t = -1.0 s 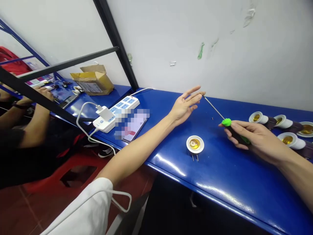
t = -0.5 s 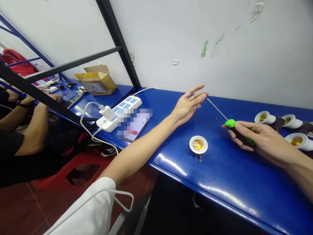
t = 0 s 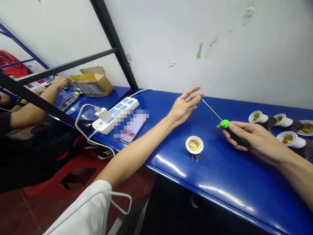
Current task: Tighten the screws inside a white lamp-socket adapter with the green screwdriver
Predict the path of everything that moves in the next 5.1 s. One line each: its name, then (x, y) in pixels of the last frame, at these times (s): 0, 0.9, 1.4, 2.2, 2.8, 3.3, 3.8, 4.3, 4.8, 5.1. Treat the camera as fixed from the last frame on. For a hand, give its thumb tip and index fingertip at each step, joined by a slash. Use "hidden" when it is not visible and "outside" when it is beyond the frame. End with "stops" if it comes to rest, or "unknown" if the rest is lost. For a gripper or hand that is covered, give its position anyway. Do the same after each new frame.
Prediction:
small metal screw: (202, 98) (198, 93) stops
right hand: (225, 125)/(217, 131) (227, 120)/(221, 130) (227, 119)/(223, 131) (227, 125)/(220, 130) (227, 125)/(223, 134) (227, 124)/(219, 130) (227, 122)/(222, 132) stops

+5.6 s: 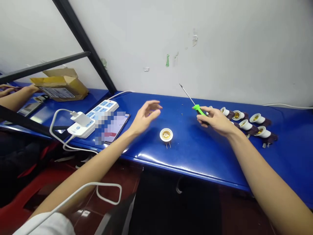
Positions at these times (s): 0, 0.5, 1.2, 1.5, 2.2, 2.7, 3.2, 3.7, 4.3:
green-handled screwdriver: (197, 108) (230, 107) (223, 117) (201, 126) (180, 130) (179, 131) (175, 131) (175, 130) (173, 129)
white lamp-socket adapter: (166, 136) (167, 135) (169, 131) stops
small metal screw: (180, 84) (192, 95) (178, 127) (170, 136) hidden hidden hidden hidden hidden
left hand: (161, 110)/(160, 103) (171, 143)/(174, 125) (174, 138)/(176, 124) (174, 138)/(174, 123) stops
right hand: (193, 118)/(191, 112) (235, 116)/(235, 109) (238, 120)/(254, 104) (209, 125)/(218, 118) (183, 134)/(182, 129) (182, 136)/(182, 130) (179, 136)/(177, 133) (175, 134)/(176, 131) (173, 134)/(173, 131)

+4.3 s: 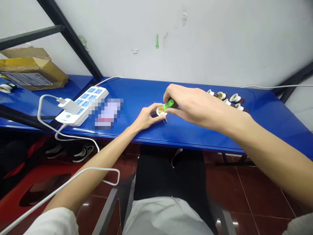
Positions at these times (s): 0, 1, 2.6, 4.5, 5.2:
green-handled screwdriver: (166, 106) (163, 107) (163, 107) (167, 99) (168, 100)
right hand: (166, 110)/(166, 108) (172, 106)/(165, 108) (180, 109)/(166, 106) (172, 92)/(170, 96) (162, 97)/(167, 95)

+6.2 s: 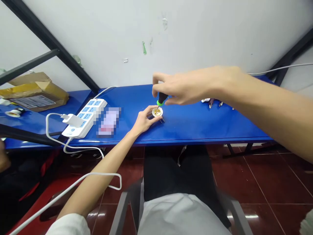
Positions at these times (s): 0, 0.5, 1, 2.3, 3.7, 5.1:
green-handled screwdriver: (160, 102) (160, 103) (173, 99) (168, 98) stops
white lamp-socket adapter: (157, 113) (157, 112) (158, 112) (163, 109) stops
left hand: (163, 118)/(159, 108) (163, 118)/(159, 108) (163, 118)/(160, 107) (166, 115)/(163, 103) (159, 114)/(161, 113) (157, 114)/(160, 112)
right hand: (168, 102)/(164, 101) (168, 106)/(165, 106) (175, 92)/(182, 96) (159, 113)/(166, 105) (158, 114)/(160, 106) (158, 114)/(159, 107)

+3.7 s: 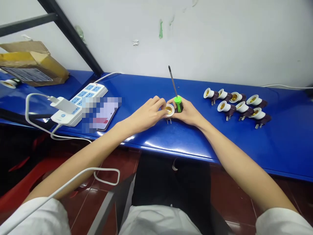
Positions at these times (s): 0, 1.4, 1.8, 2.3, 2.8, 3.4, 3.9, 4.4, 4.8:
green-handled screwdriver: (178, 100) (177, 101) (177, 101) (177, 101) (178, 101) (179, 99) (257, 65) (237, 71) (224, 76)
left hand: (164, 116)/(167, 114) (163, 115)/(166, 114) (163, 116)/(167, 114) (169, 120)/(169, 105) (170, 119)/(167, 108) (168, 118)/(166, 107) (167, 102)/(164, 90) (178, 96)/(177, 95) (179, 97)/(176, 97)
right hand: (164, 117)/(168, 107) (164, 117)/(167, 107) (163, 117)/(167, 108) (164, 117)/(167, 107) (165, 117)/(168, 107) (169, 118)/(170, 105) (225, 77)/(239, 76) unknown

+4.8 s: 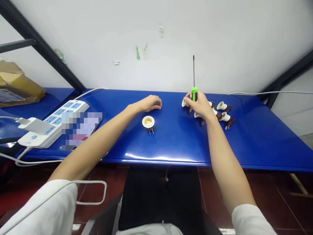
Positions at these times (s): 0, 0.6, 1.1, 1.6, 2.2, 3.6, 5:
green-handled screwdriver: (195, 90) (192, 92) (190, 92) (179, 102) (170, 107) (168, 108) (167, 108)
left hand: (162, 109)/(160, 109) (161, 109)/(161, 110) (158, 103)/(159, 105) (146, 96)/(143, 95) (143, 96)/(142, 93) (146, 99)/(144, 96) (144, 97)/(142, 90)
right hand: (183, 99)/(187, 98) (181, 100)/(186, 100) (180, 101)/(186, 101) (173, 108)/(179, 108) (168, 109)/(167, 110) (164, 110)/(168, 110) (164, 109)/(167, 109)

